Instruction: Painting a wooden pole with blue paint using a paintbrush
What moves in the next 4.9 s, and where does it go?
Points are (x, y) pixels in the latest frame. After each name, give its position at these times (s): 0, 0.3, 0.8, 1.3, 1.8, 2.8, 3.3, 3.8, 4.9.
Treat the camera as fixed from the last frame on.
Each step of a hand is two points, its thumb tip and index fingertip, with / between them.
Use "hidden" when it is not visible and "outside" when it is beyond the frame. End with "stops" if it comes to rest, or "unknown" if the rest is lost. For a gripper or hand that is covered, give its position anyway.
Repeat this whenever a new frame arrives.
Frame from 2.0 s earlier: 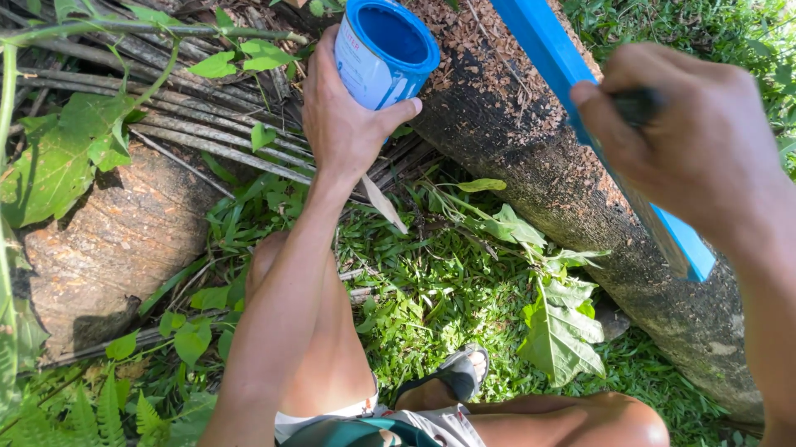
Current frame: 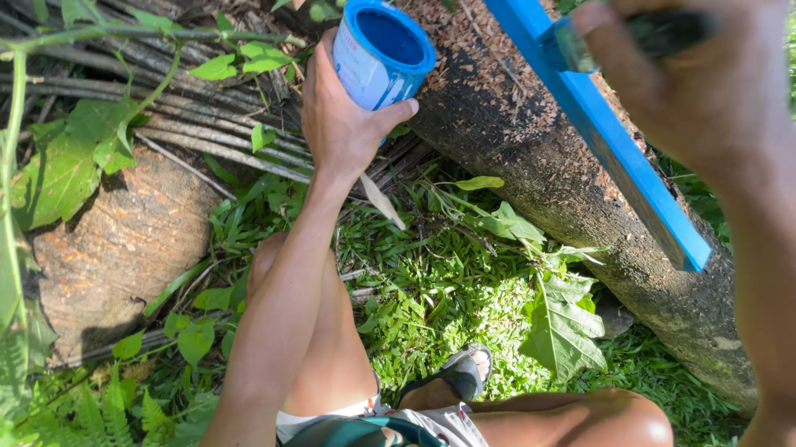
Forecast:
blue paint can: (381, 56) (384, 60) (390, 78) (456, 100) (458, 91) (532, 225) (532, 238) (531, 225) (516, 156)
paintbrush with dark handle: (603, 40) (535, 97) (603, 216) (632, 307) (564, 210) (656, 328) (586, 286) (600, 292) (555, 243)
left hand: (414, 106)/(337, 33) (419, 104)/(343, 31) (434, 114)/(357, 34) (486, 145)/(428, 57) (486, 141)/(439, 53) (514, 266)/(547, 179) (505, 265)/(565, 208) (509, 256)/(556, 185) (515, 208)/(501, 102)
right hand: (559, 29)/(587, 37) (530, 111)/(518, 112) (575, 239)/(570, 242) (572, 292)/(583, 302) (528, 230)/(531, 235) (652, 347)/(681, 350) (581, 298)/(596, 295) (609, 301)/(623, 302) (534, 255)/(544, 265)

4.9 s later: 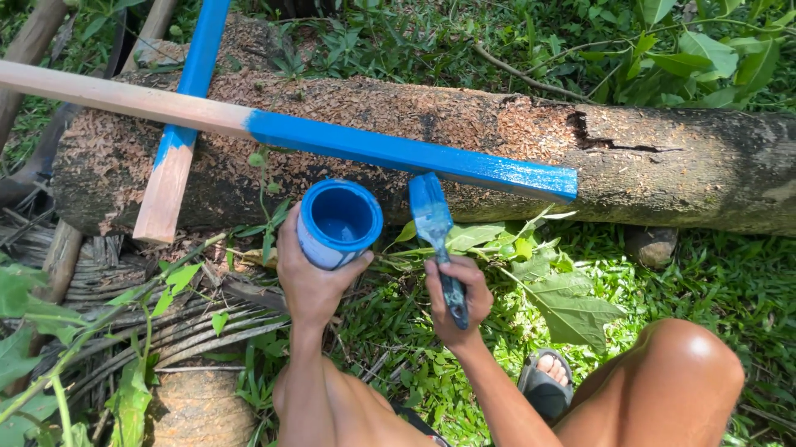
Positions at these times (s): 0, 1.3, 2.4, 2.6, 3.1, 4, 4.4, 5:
blue paint can: (338, 223) (320, 215) (286, 227) (282, 228) (300, 225) (326, 232) (329, 231) (336, 230)
paintbrush with dark handle: (440, 248) (416, 226) (372, 220) (365, 224) (476, 240) (471, 253) (549, 255) (511, 251)
left hand: (367, 255)/(298, 202) (353, 245)/(283, 202) (322, 252)/(240, 216) (319, 251)/(235, 218) (334, 251)/(252, 210) (358, 263)/(280, 215) (360, 261)/(283, 213) (368, 259)/(292, 208)
right hand: (433, 268)/(442, 271) (413, 239)/(420, 245) (361, 234)/(369, 245) (359, 241)/(367, 249) (468, 251)/(469, 259) (467, 272)/(476, 278) (539, 263)/(547, 268) (488, 260)/(497, 272)

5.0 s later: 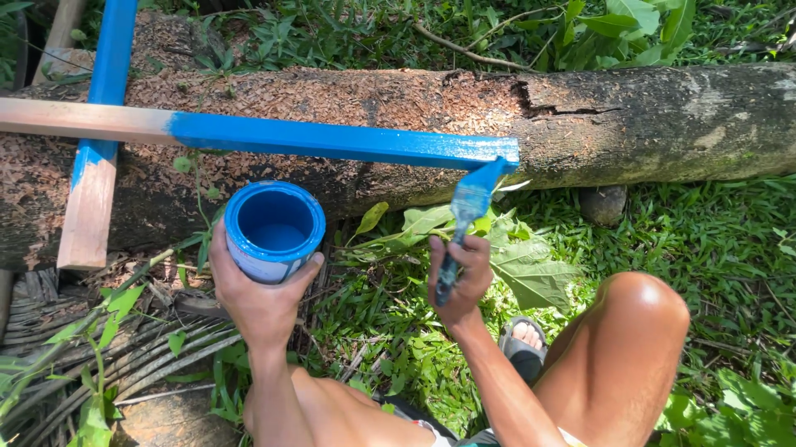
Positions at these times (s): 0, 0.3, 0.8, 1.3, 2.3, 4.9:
blue paint can: (274, 231) (275, 228) (274, 227) (275, 230) (173, 263) hidden
paintbrush with dark handle: (461, 228) (426, 240) (534, 233) (481, 236) (323, 216) hidden
left hand: (314, 257)/(220, 214) (316, 254)/(221, 213) (314, 254)/(219, 211) (315, 256)/(219, 215) (225, 273)/(116, 267) unknown
right hand: (440, 241)/(449, 252) (418, 257)/(431, 265) (522, 242)/(533, 252) (472, 254)/(483, 259) (306, 223)/(318, 234) unknown

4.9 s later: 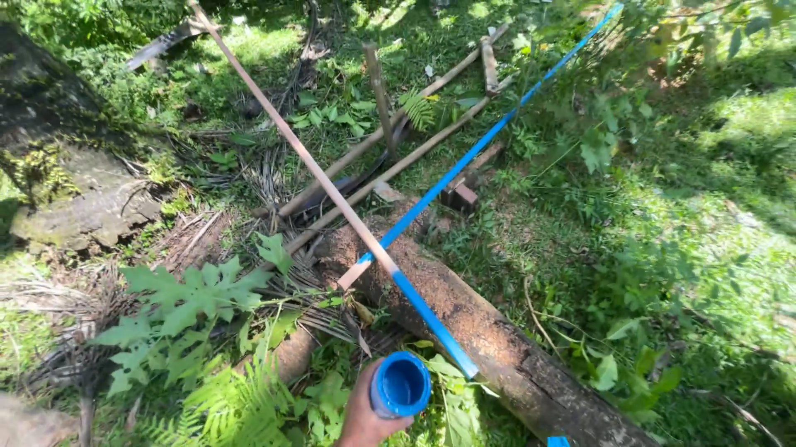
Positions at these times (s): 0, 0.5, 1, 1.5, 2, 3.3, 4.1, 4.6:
blue paint can: (399, 386) (446, 395) (508, 377) (486, 318) (448, 304) (470, 315) (468, 316) (459, 317)
paintbrush with dark handle: hidden hidden outside (710, 303) (505, 217) (478, 293) (480, 284) (469, 297)
left hand: (411, 419)/(381, 359) (456, 432)/(426, 363) (516, 414)/(487, 349) (501, 345)/(463, 301) (469, 318)/(425, 299) (477, 314)/(460, 316) (475, 313)/(456, 318) (467, 318)/(450, 316)

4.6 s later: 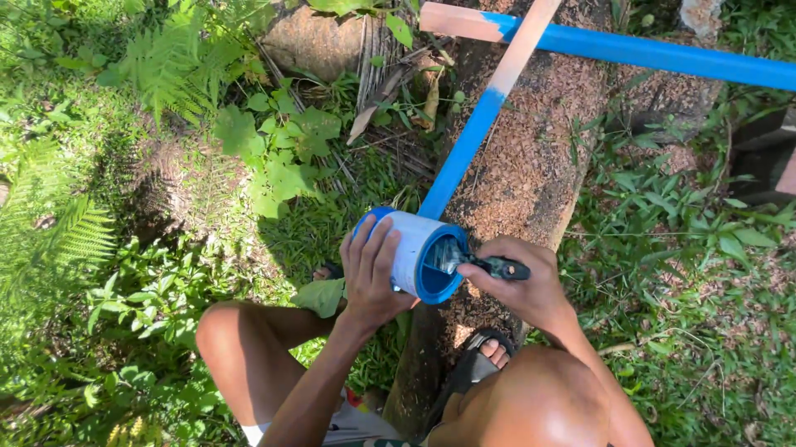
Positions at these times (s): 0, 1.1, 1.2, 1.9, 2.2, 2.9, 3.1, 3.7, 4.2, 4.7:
blue paint can: (414, 255) (417, 246) (417, 245) (394, 255) (351, 248) (315, 236) (312, 238) (310, 252) (323, 252) (321, 255)
paintbrush with dark handle: (470, 261) (507, 252) (513, 251) (557, 159) (541, 153) (498, 240) (510, 235) (578, 131) (516, 210) (558, 147)
left hand: (427, 271)/(398, 231) (438, 269)/(383, 215) (436, 269)/(381, 215) (417, 286)/(359, 227) (387, 280)/(322, 225) (355, 266)/(282, 220) (352, 269)/(275, 225) (351, 280)/(278, 239) (361, 280)/(290, 239) (361, 283)/(287, 240)
right hand: (460, 266)/(474, 256) (536, 253)/(534, 247) (543, 251)/(536, 245) (580, 176)/(570, 165) (556, 171)/(554, 159) (519, 241)/(510, 236) (533, 225)/(524, 229) (593, 147)/(590, 134) (540, 217)/(528, 210) (568, 163)/(567, 149)

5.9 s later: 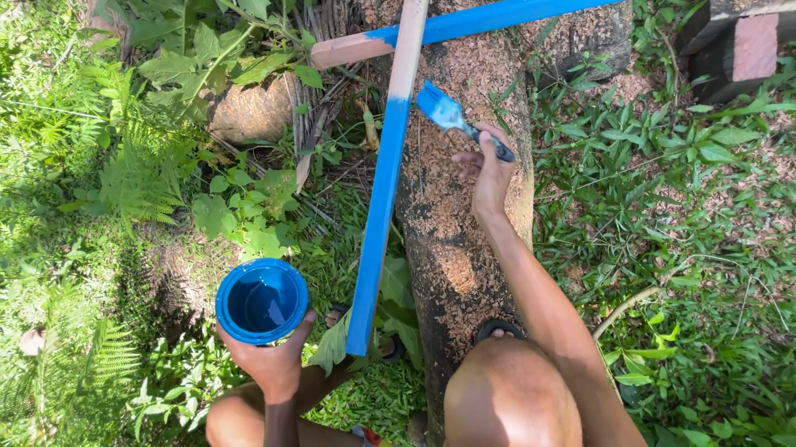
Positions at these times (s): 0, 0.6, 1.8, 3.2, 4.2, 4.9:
paintbrush with dark handle: (466, 125) (437, 227) (444, 245) (424, 362) (426, 306) (440, 232)
left hand: (311, 313)/(225, 300) (320, 305)/(240, 282) (317, 318)/(240, 304) stops
right hand: (482, 136)/(477, 126) (458, 234)/(448, 228) (465, 250)/(452, 245) (433, 358)/(431, 357) (436, 313)/(429, 308) (454, 240)/(446, 232)

